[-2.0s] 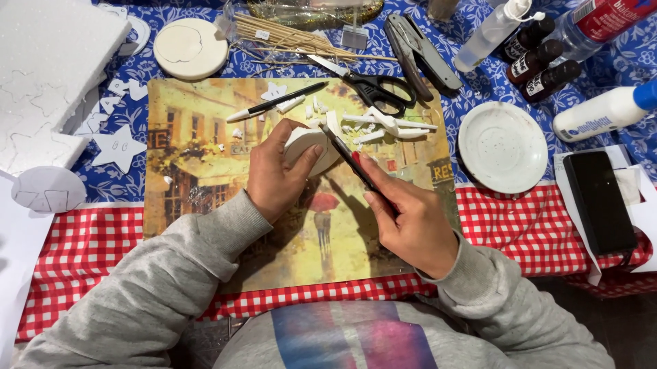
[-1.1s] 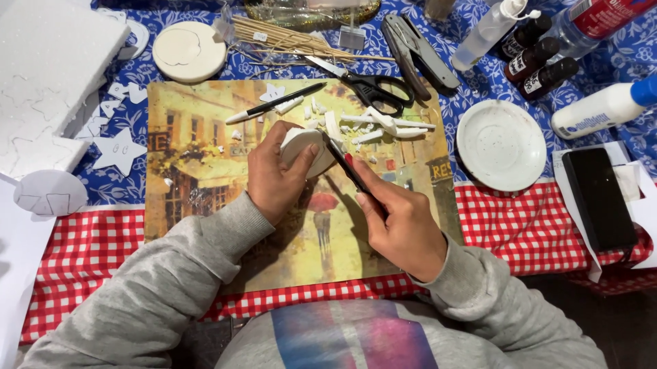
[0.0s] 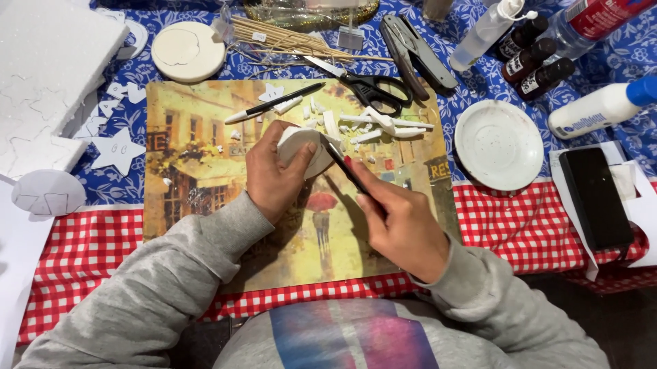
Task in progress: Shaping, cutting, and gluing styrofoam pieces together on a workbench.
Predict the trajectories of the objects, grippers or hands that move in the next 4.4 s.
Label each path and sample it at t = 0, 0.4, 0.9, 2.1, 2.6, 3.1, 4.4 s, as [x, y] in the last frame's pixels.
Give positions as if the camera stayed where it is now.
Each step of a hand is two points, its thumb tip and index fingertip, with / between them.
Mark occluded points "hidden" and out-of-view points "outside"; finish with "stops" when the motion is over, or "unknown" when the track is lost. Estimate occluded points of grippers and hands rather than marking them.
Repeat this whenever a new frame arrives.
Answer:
white styrofoam disc: [305, 151] [306, 152] [304, 149] [321, 171] [318, 182] [314, 175] [306, 161]
red and black utility knife: [353, 175] [348, 174] [348, 172] [395, 136] [370, 139] [393, 131] [355, 173]
left hand: [311, 142]/[300, 132] [311, 143]/[301, 132] [309, 142]/[298, 131] [330, 170]/[324, 155] [332, 186]/[329, 164] [329, 181]/[322, 158] [314, 156]/[301, 139]
right hand: [360, 200]/[351, 156] [359, 201]/[349, 155] [364, 203]/[351, 159] [370, 185]/[381, 161] [344, 185]/[363, 176] [354, 167]/[372, 164] [362, 198]/[353, 152]

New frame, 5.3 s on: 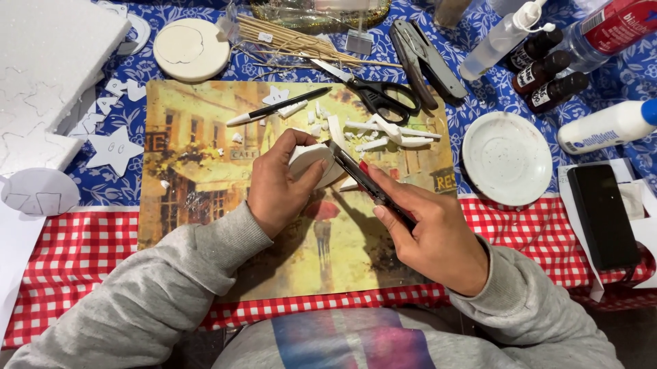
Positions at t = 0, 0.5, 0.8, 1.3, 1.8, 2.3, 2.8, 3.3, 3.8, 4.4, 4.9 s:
white styrofoam disc: [316, 165] [315, 164] [315, 164] [313, 164] [304, 162] [303, 162] stops
red and black utility knife: [370, 183] [369, 188] [369, 188] [370, 186] [373, 197] [362, 195] [359, 194] [357, 195] [353, 189] stops
right hand: [376, 212]/[368, 165] [376, 216]/[368, 170] [374, 214]/[366, 168] [380, 212]/[369, 166] [383, 227]/[377, 187] [372, 225]/[366, 186] [372, 227]/[366, 188] [372, 228]/[363, 188] [369, 224]/[358, 183] [370, 223]/[356, 182] [378, 228]/[363, 187]

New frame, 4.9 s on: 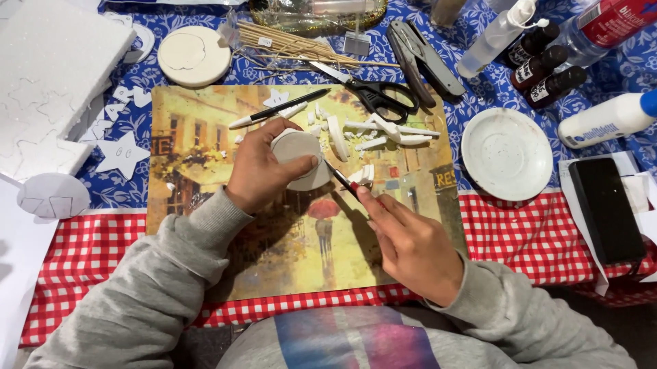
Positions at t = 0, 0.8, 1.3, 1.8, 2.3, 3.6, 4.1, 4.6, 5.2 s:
white styrofoam disc: [301, 160] [309, 165] [318, 184] [303, 156] [299, 152] [301, 156] [300, 153] [294, 151] [277, 138]
red and black utility knife: [353, 191] [411, 126] [372, 137] [392, 124] [350, 167] [350, 173] [351, 172] [348, 173] [353, 179]
left hand: [312, 162]/[304, 141] [322, 172]/[312, 144] [333, 193]/[327, 166] [312, 156]/[293, 144] [308, 150]/[296, 136] [309, 151]/[300, 138] [308, 149]/[299, 138] [304, 145]/[293, 132] [278, 127]/[264, 112]
right hand: [377, 228]/[360, 188] [388, 182]/[390, 162] [353, 198]/[364, 173] [374, 159]/[393, 138] [365, 197]/[356, 153] [367, 202]/[354, 159] [367, 201]/[354, 160] [367, 205]/[354, 160] [374, 208]/[358, 166]

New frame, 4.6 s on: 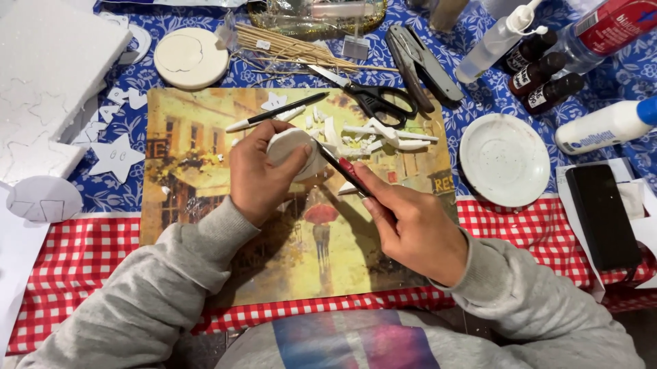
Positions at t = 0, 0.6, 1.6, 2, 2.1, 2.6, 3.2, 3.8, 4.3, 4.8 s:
white styrofoam disc: [296, 153] [279, 139] [312, 171] [304, 157] [303, 157] [304, 157] [302, 156] stops
red and black utility knife: [350, 175] [355, 181] [396, 129] [358, 165] [359, 165] [351, 169] [347, 172] stops
left hand: [305, 146]/[295, 134] [280, 128]/[266, 114] [319, 169]/[312, 152] [310, 153]/[294, 139] [310, 153]/[294, 139] [310, 153]/[294, 139] [309, 151]/[294, 139] stops
right hand: [368, 206]/[357, 162] [376, 210]/[360, 168] [371, 169]/[377, 152] [364, 191]/[367, 141] [367, 198]/[365, 151] [365, 205]/[357, 163] [364, 206]/[352, 164] stops

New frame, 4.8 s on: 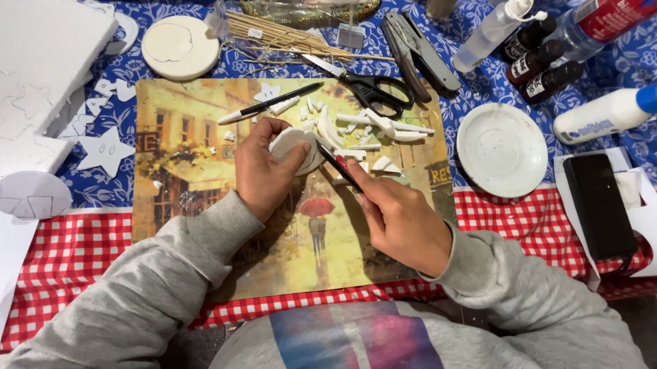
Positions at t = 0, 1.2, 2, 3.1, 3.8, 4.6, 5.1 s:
white styrofoam disc: [297, 150] [320, 180] [296, 158] [298, 158] [299, 157] [299, 158] [293, 153]
red and black utility knife: [342, 169] [420, 120] [349, 172] [348, 173] [344, 174] [345, 172] [352, 173]
left hand: [304, 145]/[289, 134] [325, 175]/[319, 157] [306, 153]/[293, 140] [306, 152]/[294, 140] [307, 151]/[295, 138] [308, 154]/[296, 140] [302, 149]/[290, 136]
right hand: [364, 205]/[348, 161] [377, 159]/[392, 162] [364, 201]/[356, 159] [362, 201]/[352, 160] [361, 202]/[348, 160] [362, 202]/[348, 160] [370, 201]/[355, 160]

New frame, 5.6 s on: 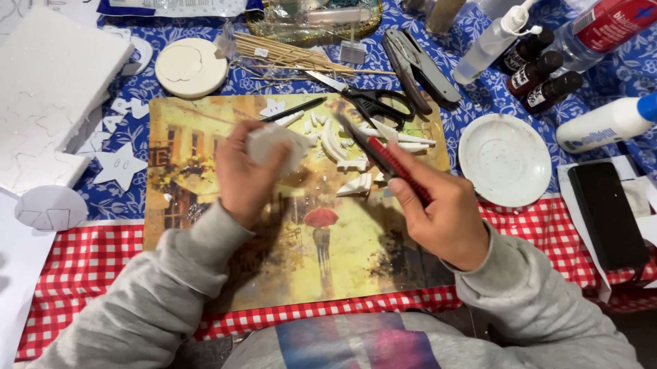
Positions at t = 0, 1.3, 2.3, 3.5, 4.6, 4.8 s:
white styrofoam disc: [276, 148] [323, 202] [301, 171] [296, 167] stops
red and black utility knife: [388, 162] [386, 159] [389, 146] [350, 183] [343, 181] [341, 180]
left hand: [288, 145]/[275, 132] [334, 206]/[333, 184] [312, 168]/[299, 154] [307, 162]/[291, 150] stops
right hand: [390, 186]/[389, 142] [352, 209]/[374, 201] [374, 179]/[384, 138] [364, 210]/[354, 168] [364, 211]/[348, 167] [362, 213]/[347, 168]

